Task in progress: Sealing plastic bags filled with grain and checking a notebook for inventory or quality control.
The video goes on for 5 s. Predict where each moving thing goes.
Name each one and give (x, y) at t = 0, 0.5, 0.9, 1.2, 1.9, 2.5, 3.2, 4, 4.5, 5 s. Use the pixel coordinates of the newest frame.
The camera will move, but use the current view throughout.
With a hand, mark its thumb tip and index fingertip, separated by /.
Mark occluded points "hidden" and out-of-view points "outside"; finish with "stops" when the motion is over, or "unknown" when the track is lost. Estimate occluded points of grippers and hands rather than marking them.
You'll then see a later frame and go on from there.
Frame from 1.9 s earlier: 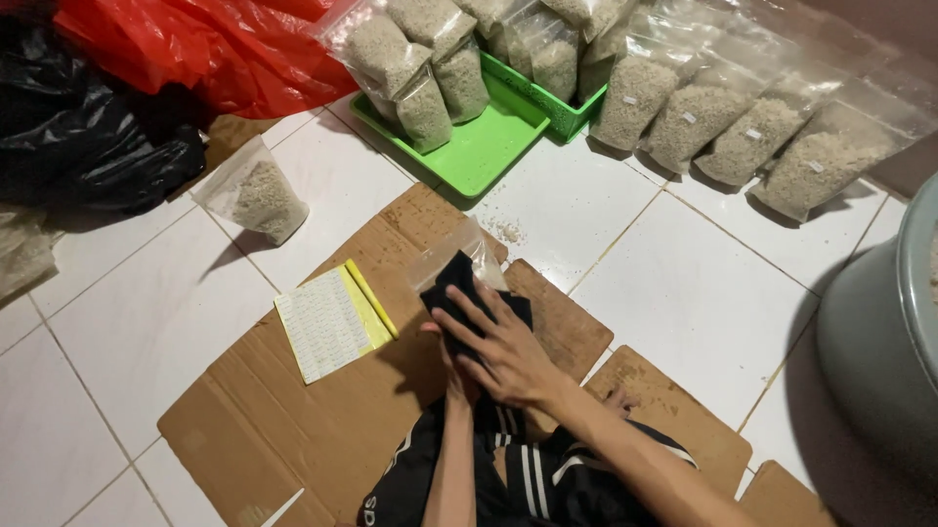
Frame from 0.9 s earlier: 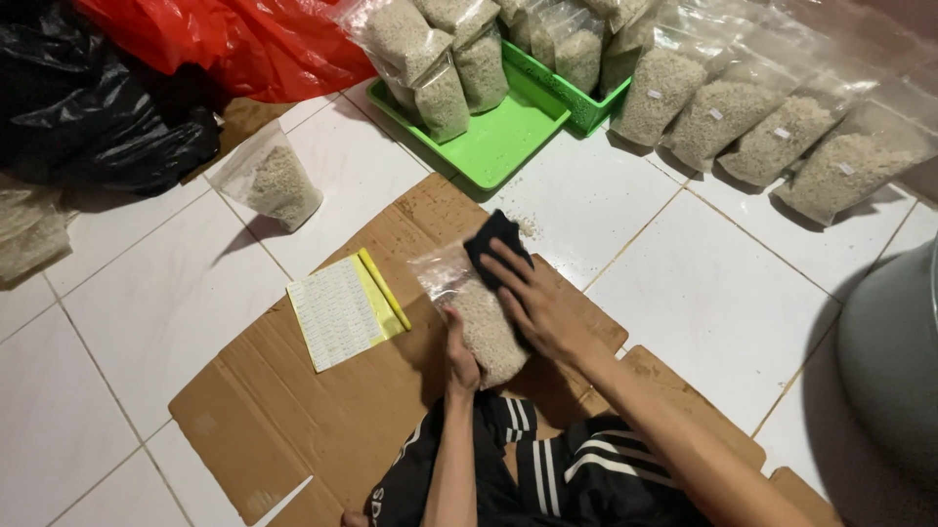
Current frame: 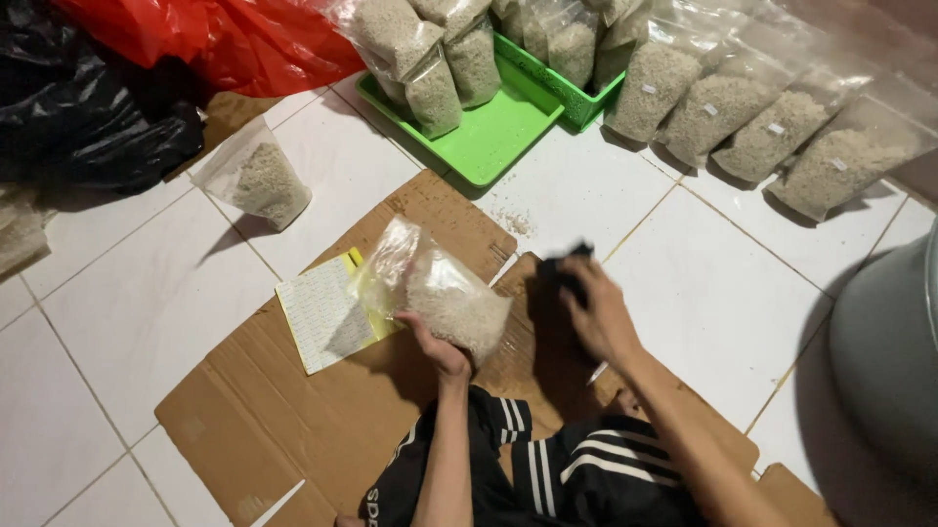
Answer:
clear zip bag of grain: (444, 296) (447, 294) (452, 294) (488, 303) (477, 283) (467, 283) (472, 285) (479, 306) (503, 312) (527, 322)
black sock: (564, 285) (562, 326) (572, 319) (565, 319) (529, 315) (474, 282) (487, 297) (555, 309) (629, 379) (629, 379)
left hand: (401, 301)/(400, 280) (406, 307)/(397, 296) (421, 300)/(409, 288) (469, 294)/(468, 282) (462, 296)/(469, 285) (456, 302)/(478, 289) (450, 312)/(442, 298) (429, 292)/(443, 271) (467, 290)/(492, 292) (500, 297)/(490, 298)
right hand: (559, 295)/(555, 270) (552, 318)/(544, 282) (546, 332)/(542, 295) (545, 312)/(556, 290) (550, 325)/(560, 259) (481, 322)/(463, 288) (501, 336)/(478, 301) (579, 354)/(554, 316) (512, 341)/(521, 294) (544, 304)/(560, 299)

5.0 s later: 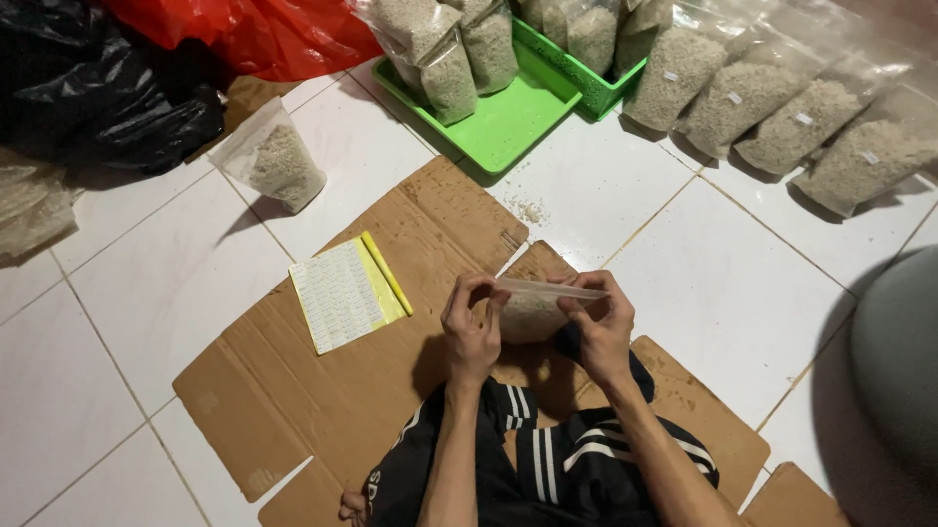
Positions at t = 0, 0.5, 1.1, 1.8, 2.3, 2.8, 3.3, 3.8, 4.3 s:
left hand: (506, 285)/(496, 285) (506, 293)/(502, 301) (513, 279)/(496, 287) (521, 295)/(510, 282) (498, 283)/(498, 277) (495, 294)/(495, 280) (524, 282)/(530, 273) (523, 283)/(535, 266) (521, 281)/(536, 264)
right hand: (550, 294)/(566, 289) (563, 297)/(568, 297) (569, 281)/(599, 312) (563, 281)/(577, 276) (556, 287)/(566, 295) (552, 285)/(557, 288) (555, 286)/(553, 291) (557, 283)/(557, 292) (557, 278)/(554, 299)

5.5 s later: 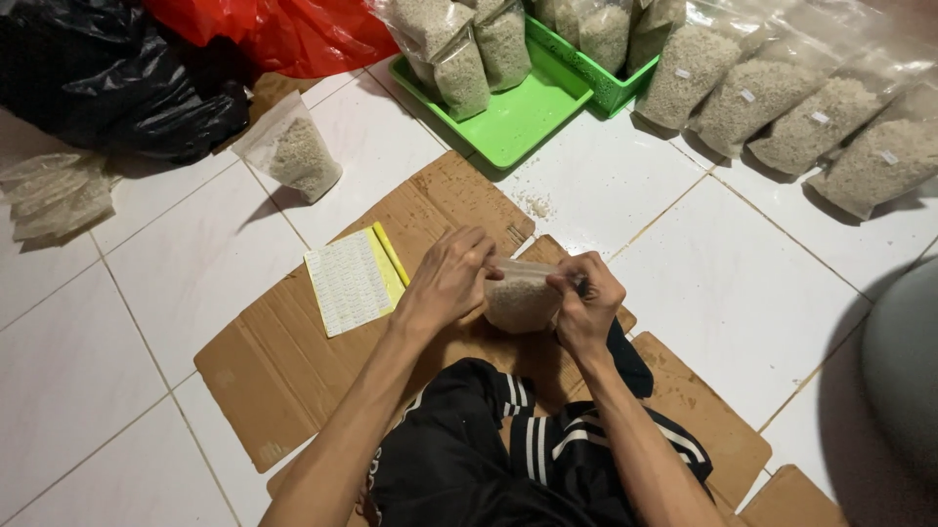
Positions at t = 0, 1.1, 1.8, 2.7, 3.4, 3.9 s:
clear zip bag of grain: (520, 299) (512, 278) (406, 267) (482, 296) (486, 293) (496, 277)
black sock: (624, 356) (624, 356) (479, 348) (460, 232) (460, 249) (571, 299)
left hand: (485, 266)/(489, 263) (506, 284)/(475, 270) (394, 300)/(387, 292) (466, 306)/(465, 286) (461, 299)/(461, 276) (468, 282)/(466, 262)
right hand: (547, 268)/(554, 276) (542, 266)/(544, 247) (522, 377)/(474, 328) (485, 258)/(474, 216) (488, 271)/(471, 227) (552, 306)/(567, 263)

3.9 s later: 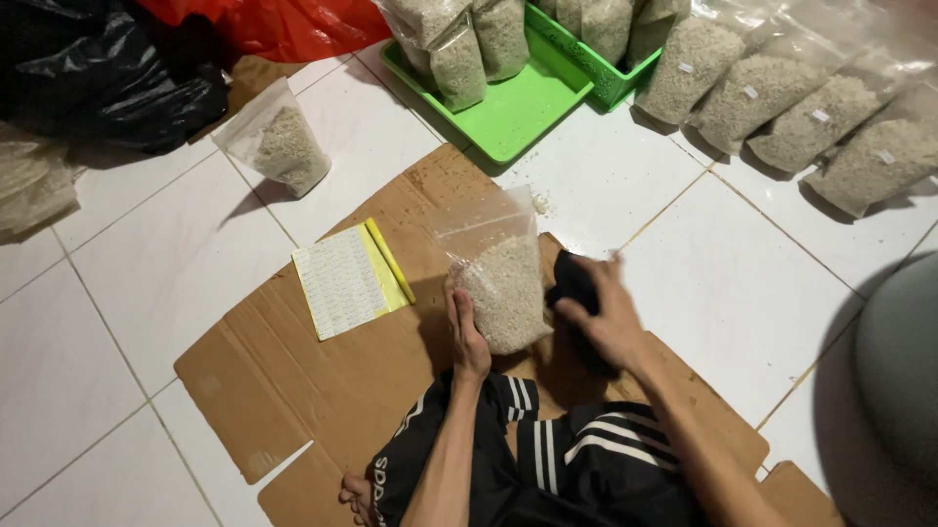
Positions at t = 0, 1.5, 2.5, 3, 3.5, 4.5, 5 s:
clear zip bag of grain: (498, 278) (476, 244) (497, 269) (505, 288) (518, 302) stops
black sock: (580, 305) (489, 292) (604, 285) stops
yellow sheet of white labels: (352, 280) (352, 280) (352, 280) (352, 280) (352, 280) (352, 277) (425, 248)
left hand: (470, 284)/(466, 262) (471, 315)/(465, 292) (484, 274)/(481, 261) (469, 278)/(478, 266) (572, 183)/(562, 162) (412, 312)/(390, 306) (436, 293)/(410, 281)
right hand: (556, 308)/(570, 263) (490, 331)/(478, 280) (515, 293)/(523, 267) (537, 290)/(548, 276) (588, 168)/(594, 140) (400, 309)/(400, 292) (472, 257)/(482, 238)

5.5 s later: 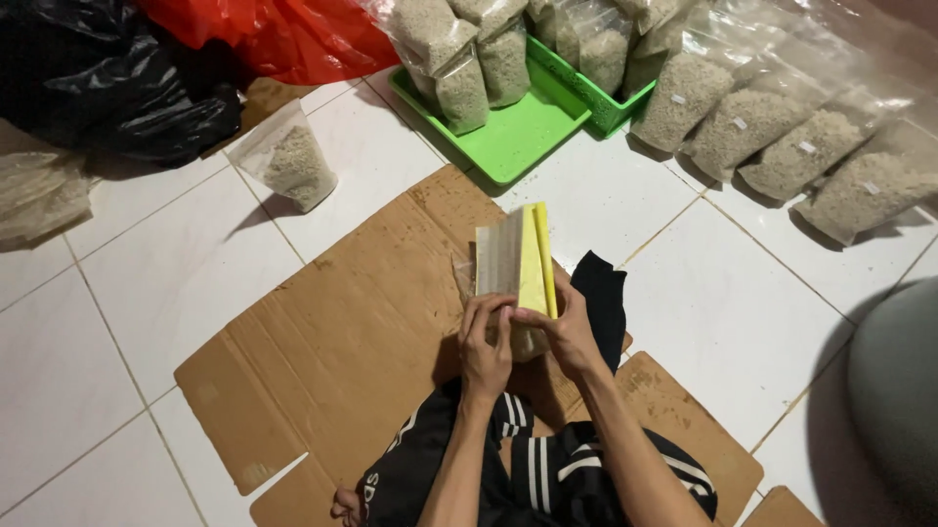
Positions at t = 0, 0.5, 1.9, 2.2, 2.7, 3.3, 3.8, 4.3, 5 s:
clear zip bag of grain: (525, 337) (525, 337) (525, 337) (525, 337) (525, 337) (525, 337) (525, 337) (525, 337) (477, 278)
yellow sheet of white labels: (516, 261) (517, 258) (511, 263) (491, 259) (468, 257) (474, 259) (471, 259) (364, 295) (368, 298)
left hand: (508, 307)/(516, 300) (507, 307)/(509, 303) (512, 313)/(478, 290) (506, 312)/(486, 295) (501, 308)/(480, 295) (503, 309)/(488, 296) (497, 311)/(485, 299) (422, 309)/(392, 298) (488, 296)/(463, 291)
right hand: (511, 319)/(524, 283) (509, 315)/(529, 297) (509, 313)/(531, 273) (507, 308)/(537, 257) (497, 313)/(500, 311) (505, 307)/(511, 307) (503, 303)/(509, 302) stops

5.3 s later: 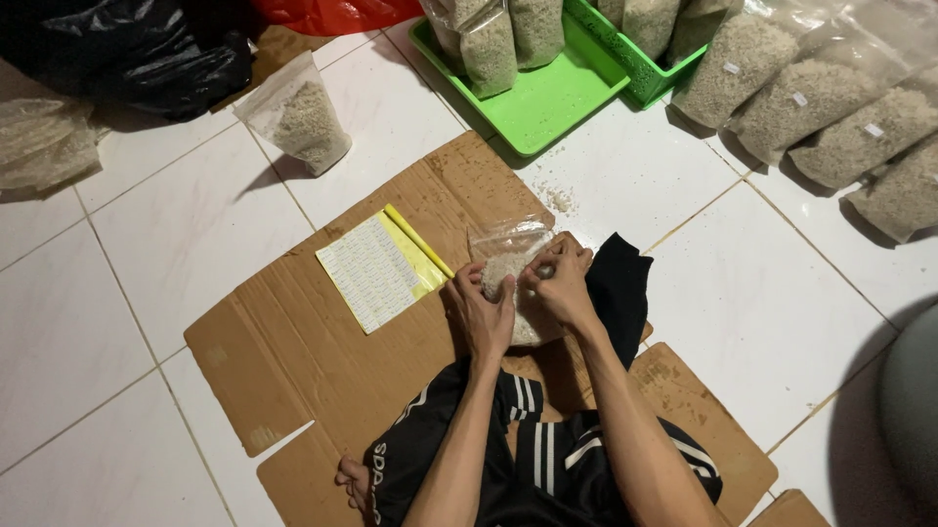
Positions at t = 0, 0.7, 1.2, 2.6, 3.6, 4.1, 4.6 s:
clear zip bag of grain: (516, 285) (517, 285) (518, 285) (549, 290) (911, 169) (934, 114) (929, 102)
left hand: (512, 279)/(482, 269) (511, 282)/(483, 272) (505, 281)/(480, 266) (534, 293)/(496, 256) (569, 282)/(562, 271) (583, 283)/(571, 271) (579, 274)/(568, 264)
right hand: (522, 276)/(526, 278) (517, 280)/(542, 262) (524, 278)/(548, 253) (546, 310)/(574, 265) (870, 202)/(909, 186) (892, 147)/(926, 135) (841, 168)/(898, 161)

